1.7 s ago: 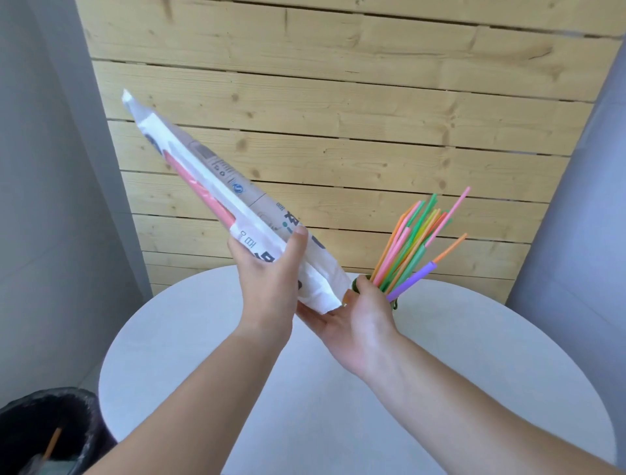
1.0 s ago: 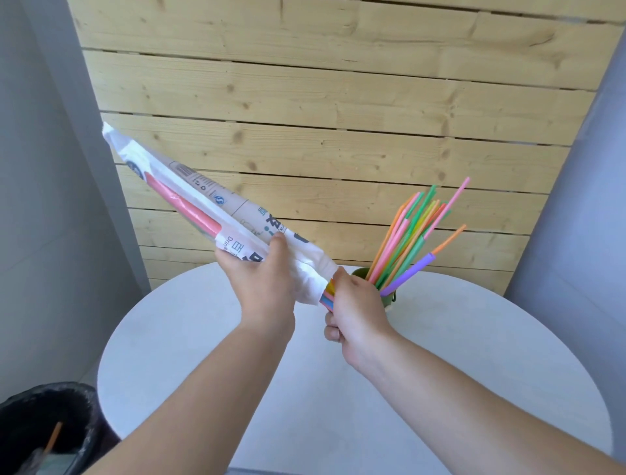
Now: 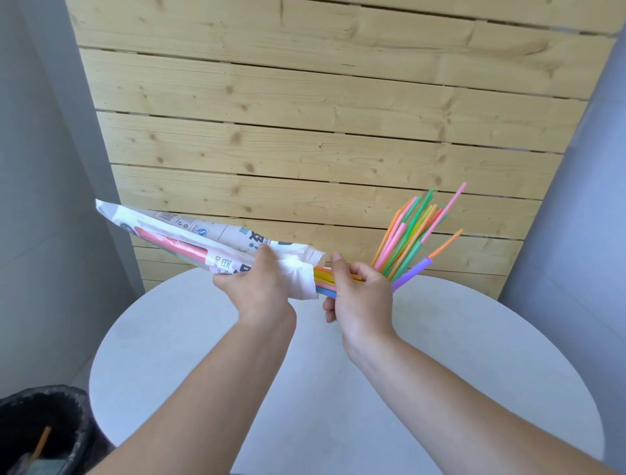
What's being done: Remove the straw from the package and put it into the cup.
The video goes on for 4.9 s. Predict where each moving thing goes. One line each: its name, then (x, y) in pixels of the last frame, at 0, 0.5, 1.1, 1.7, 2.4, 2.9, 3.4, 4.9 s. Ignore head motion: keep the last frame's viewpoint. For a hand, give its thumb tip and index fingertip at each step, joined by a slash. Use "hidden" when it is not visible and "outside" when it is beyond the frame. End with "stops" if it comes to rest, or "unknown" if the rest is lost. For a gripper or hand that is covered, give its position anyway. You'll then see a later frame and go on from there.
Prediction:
white plastic straw package: (213, 247) (195, 252) (191, 253) (191, 263) (188, 264) (189, 265) (196, 265) (219, 266)
bunch of yellow, pink and blue straws: (328, 280) (319, 254) (334, 244) (349, 239) (372, 229) (417, 212) (436, 212) (379, 222)
left hand: (266, 247)/(241, 259) (244, 242)/(232, 248) (239, 243)/(226, 247) (236, 253)/(222, 254) (234, 253)/(220, 255) (231, 253)/(214, 254) (240, 256)/(228, 256) (256, 258)/(251, 258)
right hand: (336, 254)/(334, 278) (361, 221)/(370, 252) (384, 203)/(394, 236) (410, 193)/(414, 221) (445, 183)/(452, 212) (496, 168)/(501, 197) (481, 147)/(496, 169) (361, 165)/(386, 166)

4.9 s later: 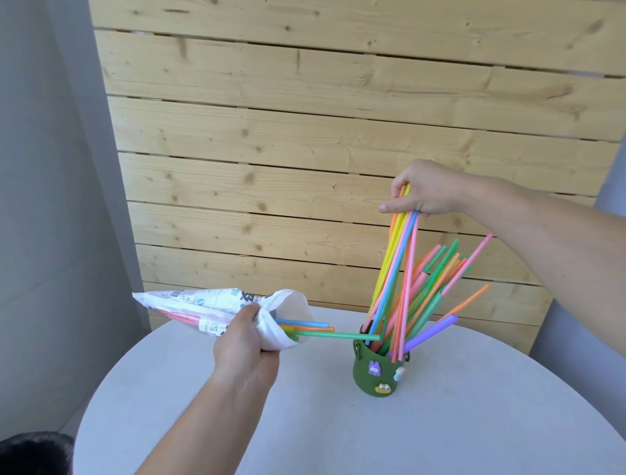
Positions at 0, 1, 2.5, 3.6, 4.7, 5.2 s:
white plastic straw package: (223, 312) (232, 313) (240, 313) (318, 320) (279, 311) (279, 311)
left hand: (262, 306)/(257, 304) (267, 306)/(265, 306) (276, 309)/(275, 308) (345, 316)/(350, 315) (306, 307)/(310, 304) (306, 306)/(310, 303)
right hand: (376, 209)/(402, 210) (359, 205)/(383, 207) (376, 217)/(401, 222) (377, 218)/(402, 225) (377, 214)/(401, 222) (371, 227)/(399, 234)

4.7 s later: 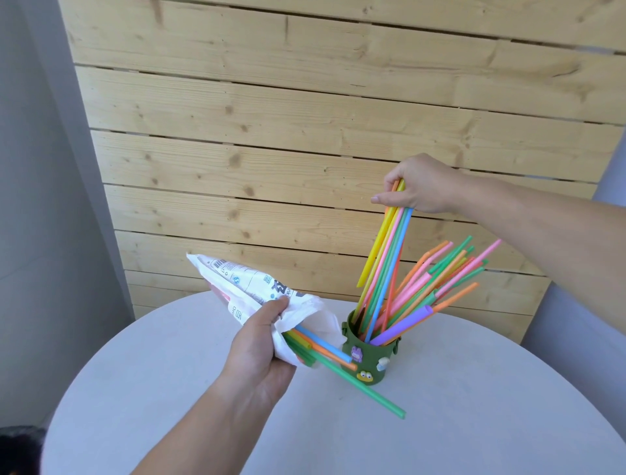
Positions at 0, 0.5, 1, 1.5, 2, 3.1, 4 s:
white plastic straw package: (264, 302) (264, 302) (265, 303) (263, 303) (264, 304) (173, 221) (219, 200)
bunch of yellow, pink and blue straws: (385, 257) (379, 266) (379, 280) (392, 275) (390, 288) hidden hidden
bunch of orange, green and pink straws: hidden hidden hidden hidden hidden (306, 336) (318, 366)
left hand: (293, 298)/(298, 294) (293, 296)/(298, 293) (297, 295)/(295, 289) (294, 297)/(295, 291) (296, 301)/(296, 296) (242, 245)/(212, 234) (300, 257)/(253, 226)
right hand: (370, 200)/(396, 207) (364, 213)/(394, 220) (357, 237)/(388, 242) (373, 226)/(401, 233) (368, 265)/(372, 255) (328, 316)/(295, 331) (309, 331)/(292, 326)

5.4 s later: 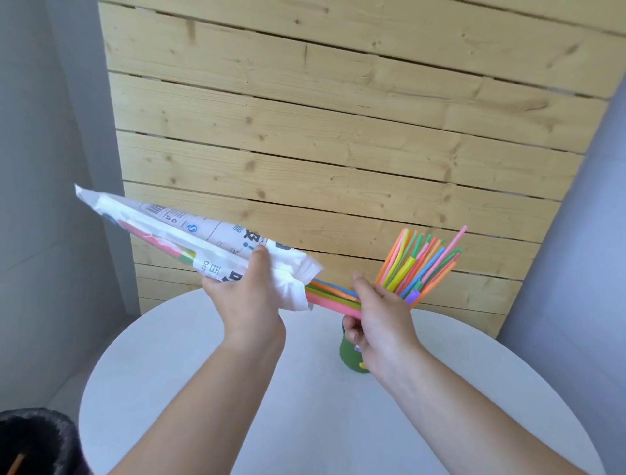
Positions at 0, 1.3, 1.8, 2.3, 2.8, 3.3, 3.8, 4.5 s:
white plastic straw package: (205, 247) (199, 267) (201, 280) (197, 283) (197, 278) (204, 280) (212, 279) (210, 279)
bunch of orange, green and pink straws: (331, 296) (343, 265) (363, 252) (407, 239) (417, 238) (397, 255) (402, 252) (405, 248)
bunch of pink and purple straws: hidden (329, 285) (318, 288) (308, 287) (307, 291) (309, 297) (313, 301) (313, 301)
left hand: (260, 245)/(231, 248) (253, 255)/(238, 263) (255, 270)/(241, 273) (246, 269)/(230, 276) (246, 269)/(232, 272) (251, 272)/(242, 271) (258, 275)/(250, 273) (256, 274)/(249, 275)
right hand: (353, 274)/(348, 293) (389, 224)/(403, 240) (427, 208)/(439, 222) (469, 191)/(482, 205) (432, 173)/(455, 188) (387, 200)/(410, 207) (400, 193)/(421, 200) (400, 188)/(424, 197)

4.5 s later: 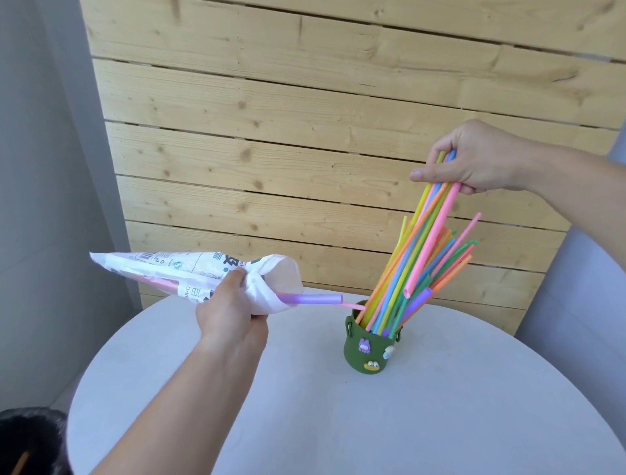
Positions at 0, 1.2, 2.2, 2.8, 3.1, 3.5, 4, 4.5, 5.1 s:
white plastic straw package: (200, 277) (202, 277) (204, 276) (205, 275) (209, 275) (193, 264) (228, 207) (290, 188) (253, 189)
bunch of orange, green and pink straws: (413, 240) (396, 256) (389, 278) (392, 270) (393, 269) hidden hidden hidden hidden
bunch of pink and purple straws: (311, 299) (312, 300) (313, 301) (314, 302) (315, 302) (314, 297) (334, 339) stops
left hand: (250, 271)/(242, 272) (253, 273)/(245, 268) (253, 271)/(247, 268) (255, 272)/(249, 267) (257, 266)/(254, 262) (247, 256)/(239, 255) (294, 236)/(257, 222) (358, 265)/(306, 220) (330, 242)/(276, 212)
right hand: (407, 173)/(433, 182) (383, 200)/(408, 203) (368, 232)/(391, 224) (379, 226)/(391, 212) (383, 219)/(387, 203) (374, 253)/(364, 264) (338, 304)/(304, 319) (329, 301)/(316, 302) (343, 311)/(306, 316)

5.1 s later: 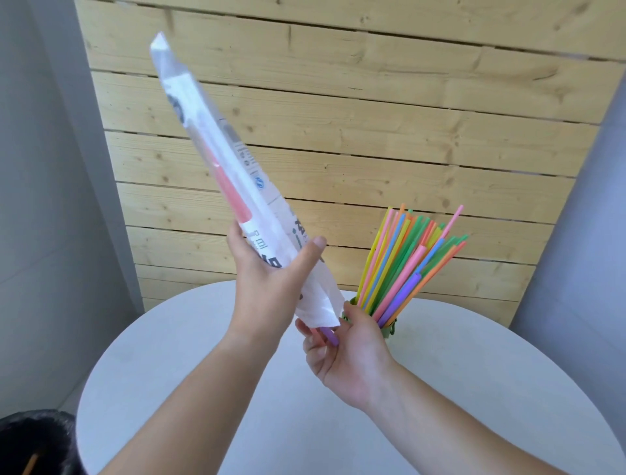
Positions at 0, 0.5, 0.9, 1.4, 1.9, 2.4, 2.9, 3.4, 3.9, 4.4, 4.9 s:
white plastic straw package: (246, 191) (238, 184) (239, 198) (214, 230) (178, 261) (187, 264) (203, 264) (207, 265) stops
bunch of pink and purple straws: (329, 335) (331, 335) (326, 337) (323, 328) (352, 266) (410, 251) (398, 264) (389, 274) (372, 289) (373, 280) (370, 280)
left hand: (321, 238)/(270, 212) (320, 247)/(274, 213) (315, 244)/(267, 222) (280, 237)/(229, 244) (225, 224)/(223, 255) (236, 234)/(233, 259) (252, 241)/(242, 265) (255, 241)/(246, 266) stops
right hand: (337, 306)/(302, 311) (319, 310)/(303, 313) (314, 309)/(299, 312) (313, 309)/(313, 317) (397, 247)/(401, 261) (448, 201)/(464, 213) (413, 211)/(437, 220) (393, 226)/(414, 227) (358, 259)/(376, 257) (358, 258)/(379, 236) (362, 272)/(370, 228)

